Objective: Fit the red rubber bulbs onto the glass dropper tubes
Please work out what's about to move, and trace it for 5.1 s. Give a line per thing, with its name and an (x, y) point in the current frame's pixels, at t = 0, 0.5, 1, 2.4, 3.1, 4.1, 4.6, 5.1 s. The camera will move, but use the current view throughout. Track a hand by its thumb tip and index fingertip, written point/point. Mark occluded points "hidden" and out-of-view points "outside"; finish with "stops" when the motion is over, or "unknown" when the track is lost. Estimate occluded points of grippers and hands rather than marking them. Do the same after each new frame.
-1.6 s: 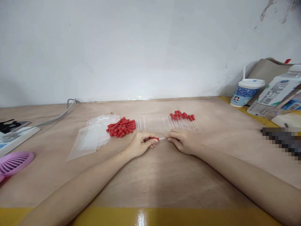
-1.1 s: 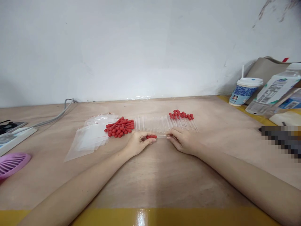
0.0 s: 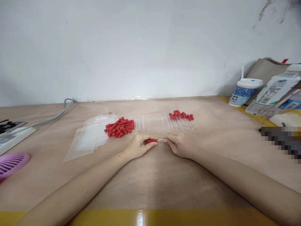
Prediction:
red rubber bulb: (151, 141) (151, 142) (168, 112) hidden hidden hidden hidden hidden
glass dropper tube: (162, 141) (161, 142) (178, 116) hidden hidden hidden hidden hidden
glass dropper tube: hidden hidden hidden hidden hidden (182, 118) (162, 136) (161, 140)
left hand: (156, 143)/(158, 141) (156, 143)/(158, 141) (155, 142)/(158, 131) (156, 143)/(159, 140) (156, 143)/(160, 140) (156, 143)/(159, 141) (133, 124)/(131, 125) (126, 129)/(125, 128)
right hand: (165, 140)/(165, 143) (163, 140)/(167, 147) (179, 119)/(181, 123) (184, 121)/(186, 123) (184, 126)/(185, 130) (183, 119)/(185, 126) (173, 134)/(174, 136) (166, 143)/(166, 139)

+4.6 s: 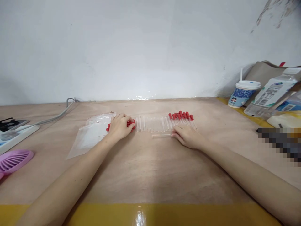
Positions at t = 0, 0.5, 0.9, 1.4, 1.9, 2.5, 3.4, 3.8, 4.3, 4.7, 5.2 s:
red rubber bulb: hidden (123, 125) (132, 117) (149, 132) (151, 133) (154, 139) (153, 137) (153, 139) (153, 140) (154, 139) (185, 106)
glass dropper tube: (163, 136) (161, 139) (162, 140) (163, 141) (163, 132) (165, 139) (165, 137) (164, 139) (163, 139) (163, 139) (189, 116)
left hand: (134, 123)/(132, 124) (127, 128)/(126, 127) (132, 117)/(133, 115) (149, 133)/(152, 131) (152, 135)/(154, 133) (157, 140)/(159, 140) (157, 139)/(159, 137) (158, 142)/(159, 140) (157, 142)/(159, 140) (158, 140)/(161, 138) (156, 137)/(158, 132)
right hand: (173, 134)/(174, 135) (166, 142)/(166, 138) (166, 137)/(167, 139) (168, 140)/(170, 141) (169, 134)/(166, 135) (169, 138)/(167, 140) (170, 137)/(169, 139) (168, 139)/(168, 142) (166, 138)/(169, 144) (165, 138)/(171, 145) (185, 114)/(187, 119)

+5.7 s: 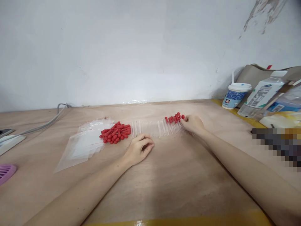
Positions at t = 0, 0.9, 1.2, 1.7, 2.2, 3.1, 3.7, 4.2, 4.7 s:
left hand: (152, 145)/(154, 146) (153, 147)/(149, 150) (153, 147)/(149, 151) (153, 147)/(149, 151) (153, 147)/(149, 151) (153, 148)/(149, 151) (153, 148)/(149, 151) (153, 147)/(149, 151) (149, 141)/(146, 144)
right hand: (182, 121)/(185, 125) (178, 126)/(179, 129) (178, 126)/(180, 129) (182, 120)/(186, 126) (187, 122)/(192, 125) (180, 127)/(180, 130) (179, 127)/(180, 129) (179, 123)/(182, 128) (168, 137)/(163, 132)

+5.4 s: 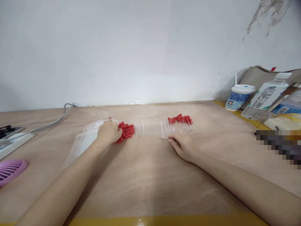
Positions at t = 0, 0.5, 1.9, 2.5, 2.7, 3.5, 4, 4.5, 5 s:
red rubber bulb: (119, 128) (154, 142) (156, 146) (154, 144) (154, 145) (154, 148) (154, 148) (168, 121) (187, 117)
glass dropper tube: (168, 139) (168, 138) (165, 145) (166, 143) (166, 145) (165, 147) (164, 148) (177, 126) (192, 125)
left hand: (120, 128)/(117, 132) (153, 140)/(156, 137) (159, 147)/(160, 147) (157, 146)/(159, 143) (158, 148)/(160, 146) (159, 151)/(161, 148) (160, 151)/(162, 148) (159, 147)/(157, 136) (159, 148)/(158, 142)
right hand: (171, 140)/(168, 141) (172, 141)/(168, 140) (168, 144)/(165, 146) (172, 144)/(169, 144) (171, 145)/(170, 147) (169, 147)/(170, 150) (165, 147)/(166, 151) (178, 127)/(179, 133) (188, 119)/(190, 123)

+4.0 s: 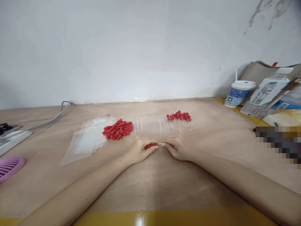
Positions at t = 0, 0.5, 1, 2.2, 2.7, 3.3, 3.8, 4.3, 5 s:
red rubber bulb: (152, 145) (166, 118) (186, 114) hidden hidden hidden hidden hidden hidden
glass dropper tube: (162, 144) (175, 123) (191, 121) hidden hidden hidden hidden hidden hidden
red rubber bulb: hidden hidden hidden hidden hidden hidden hidden (118, 127) (145, 130)
glass dropper tube: hidden hidden hidden (179, 130) (184, 134) (181, 137) (167, 135) stops
left hand: (158, 147)/(160, 145) (157, 144)/(156, 133) (157, 145)/(156, 139) (157, 146)/(157, 140) (157, 146)/(157, 139) (156, 144)/(156, 141) (122, 123)/(118, 123) (125, 132)/(118, 133) (139, 131)/(140, 131)
right hand: (163, 143)/(165, 148) (177, 124)/(178, 130) (186, 116)/(189, 120) (182, 134)/(186, 139) (180, 132)/(189, 134) (176, 133)/(185, 137) (171, 137)/(173, 138) (171, 138)/(172, 139) (171, 137)/(170, 136)

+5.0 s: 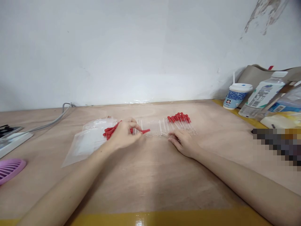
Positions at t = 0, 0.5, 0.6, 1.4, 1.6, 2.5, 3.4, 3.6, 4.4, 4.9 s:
red rubber bulb: (145, 131) (154, 145) (154, 142) (155, 143) (155, 144) (154, 144) (154, 145) (159, 135) (187, 117) hidden
glass dropper tube: (168, 136) (168, 136) (168, 136) (165, 143) (165, 144) (165, 143) (164, 144) (170, 136) (193, 126) hidden
left hand: (139, 133)/(141, 133) (158, 147)/(158, 145) (157, 143)/(157, 144) (158, 145)/(160, 147) (158, 146)/(160, 147) (159, 147)/(160, 146) (158, 147)/(160, 144) (156, 145)/(157, 133) (157, 146)/(159, 144) (157, 145)/(159, 145)
right hand: (171, 138)/(170, 138) (171, 138)/(169, 139) (171, 138)/(169, 140) (169, 143)/(165, 144) (168, 144)/(165, 145) (169, 144)/(168, 146) (166, 144)/(170, 150) (172, 135)/(174, 140) (189, 122)/(193, 125) (185, 122)/(189, 124)

